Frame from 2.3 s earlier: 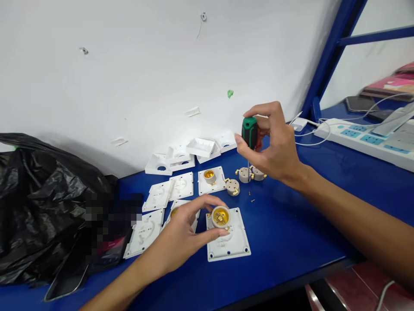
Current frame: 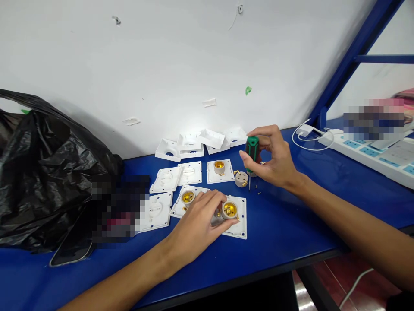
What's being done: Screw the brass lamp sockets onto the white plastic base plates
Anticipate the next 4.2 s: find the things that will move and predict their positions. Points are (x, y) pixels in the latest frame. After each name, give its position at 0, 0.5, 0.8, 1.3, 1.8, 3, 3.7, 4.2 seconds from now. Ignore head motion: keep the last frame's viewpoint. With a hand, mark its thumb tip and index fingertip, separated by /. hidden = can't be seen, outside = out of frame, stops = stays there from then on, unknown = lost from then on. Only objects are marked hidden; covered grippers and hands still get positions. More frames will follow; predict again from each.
small metal screw: (259, 193) (259, 193) (259, 193) (258, 192) (235, 209) (230, 202) (231, 198) (222, 191)
left hand: (236, 220)/(226, 211) (238, 222)/(231, 210) (235, 223)/(235, 207) (231, 222)/(234, 207) (233, 225)/(232, 206) (214, 199)/(223, 196) (213, 200)/(218, 200) (214, 199)/(217, 200)
right hand: (240, 156)/(249, 140) (236, 164)/(243, 146) (243, 155)/(252, 139) (241, 158)/(247, 144) (242, 152)/(258, 139) (247, 145)/(264, 137) (246, 145)/(265, 136) (245, 143)/(260, 135)

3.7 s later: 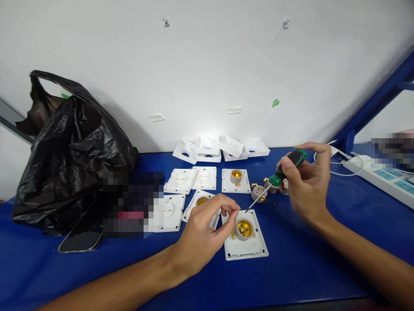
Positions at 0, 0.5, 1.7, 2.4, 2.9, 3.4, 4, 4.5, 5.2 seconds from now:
green and black screwdriver: (283, 171) (278, 169) (276, 170) (272, 171) (273, 169) (287, 176) (282, 196) stops
small metal screw: (246, 211) (238, 202) (235, 205) (232, 207) (229, 204) (247, 217) (247, 221) hidden hidden
left hand: (235, 212)/(241, 213) (237, 212)/(242, 214) (231, 208)/(234, 216) (229, 209)/(233, 219) (230, 207)/(228, 216) (248, 256)/(244, 210) (248, 240)/(251, 222) stops
right hand: (280, 159)/(301, 153) (277, 157)/(294, 151) (277, 157)/(290, 153) (270, 159)/(282, 156) (272, 158)/(283, 155) (282, 165)/(300, 157) (267, 196)/(291, 180) (267, 200)/(292, 185) (268, 201)/(296, 185)

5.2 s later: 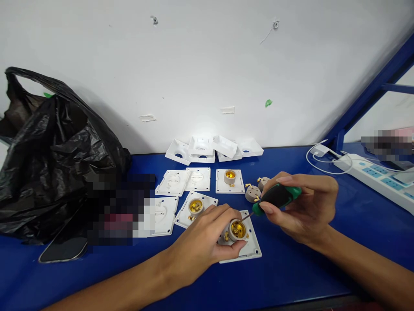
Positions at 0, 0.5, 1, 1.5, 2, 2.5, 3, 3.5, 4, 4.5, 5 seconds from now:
green and black screwdriver: (273, 200) (277, 202) (276, 207) (280, 203) (276, 208) (275, 211) (274, 214) (260, 206) (254, 193) (251, 201) (252, 203)
right hand: (259, 202)/(285, 186) (261, 205)/(285, 187) (264, 208)/(285, 184) (264, 202)/(284, 188) (262, 210)/(275, 193) unknown

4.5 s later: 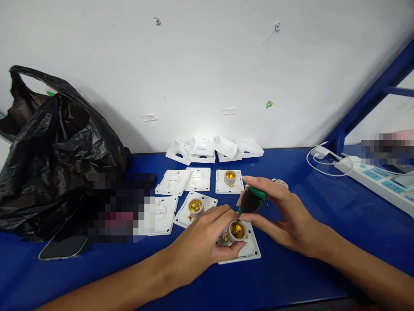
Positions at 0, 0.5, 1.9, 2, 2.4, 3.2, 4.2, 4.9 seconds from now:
green and black screwdriver: (250, 201) (251, 203) (256, 215) (253, 211) (251, 203) (250, 207) (250, 208) (249, 212)
left hand: (241, 240)/(244, 226) (241, 241)/(243, 228) (240, 239)/(240, 232) (241, 240)/(240, 232) (241, 241)/(242, 229) (241, 240)/(241, 232) stops
right hand: (244, 220)/(244, 179) (242, 222)/(259, 186) (239, 229)/(245, 199) (240, 228)/(243, 193) (245, 220)/(259, 181) (243, 223)/(256, 186) (244, 222)/(251, 187) (244, 225)/(248, 193)

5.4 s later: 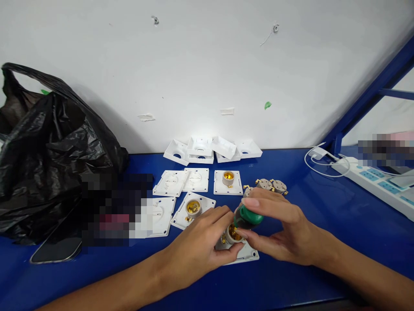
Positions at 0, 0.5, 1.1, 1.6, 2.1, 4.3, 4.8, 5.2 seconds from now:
green and black screwdriver: (247, 216) (246, 222) (245, 232) (242, 245) (237, 254) (234, 261) (248, 251) (246, 244)
brass lamp socket: (234, 234) (233, 235) (230, 237) (227, 238) (226, 240) hidden hidden hidden
left hand: (237, 238)/(237, 236) (239, 240)/(240, 233) (240, 244)/(244, 230) (238, 243)/(245, 238) (231, 243)/(241, 238) unknown
right hand: (244, 228)/(242, 202) (244, 232)/(234, 210) (244, 240)/(239, 216) (251, 251)/(237, 244) (241, 256)/(231, 234) (235, 259)/(232, 254) (248, 259)/(234, 258) (235, 240)/(231, 244)

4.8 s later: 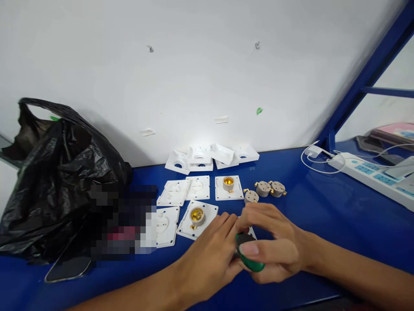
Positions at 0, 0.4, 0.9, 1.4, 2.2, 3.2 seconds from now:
green and black screwdriver: (247, 251) (247, 245) (255, 232) (253, 234) (259, 241) (262, 243)
left hand: (239, 252)/(248, 242) (244, 259)/(252, 239) (239, 254)/(244, 236) (241, 256)/(246, 232) (243, 255)/(245, 240) (242, 255)/(247, 234)
right hand: (248, 259)/(235, 258) (237, 242)/(233, 246) (242, 230)/(239, 230) (245, 223)/(241, 225) (246, 233)/(241, 232) (250, 235)/(241, 231)

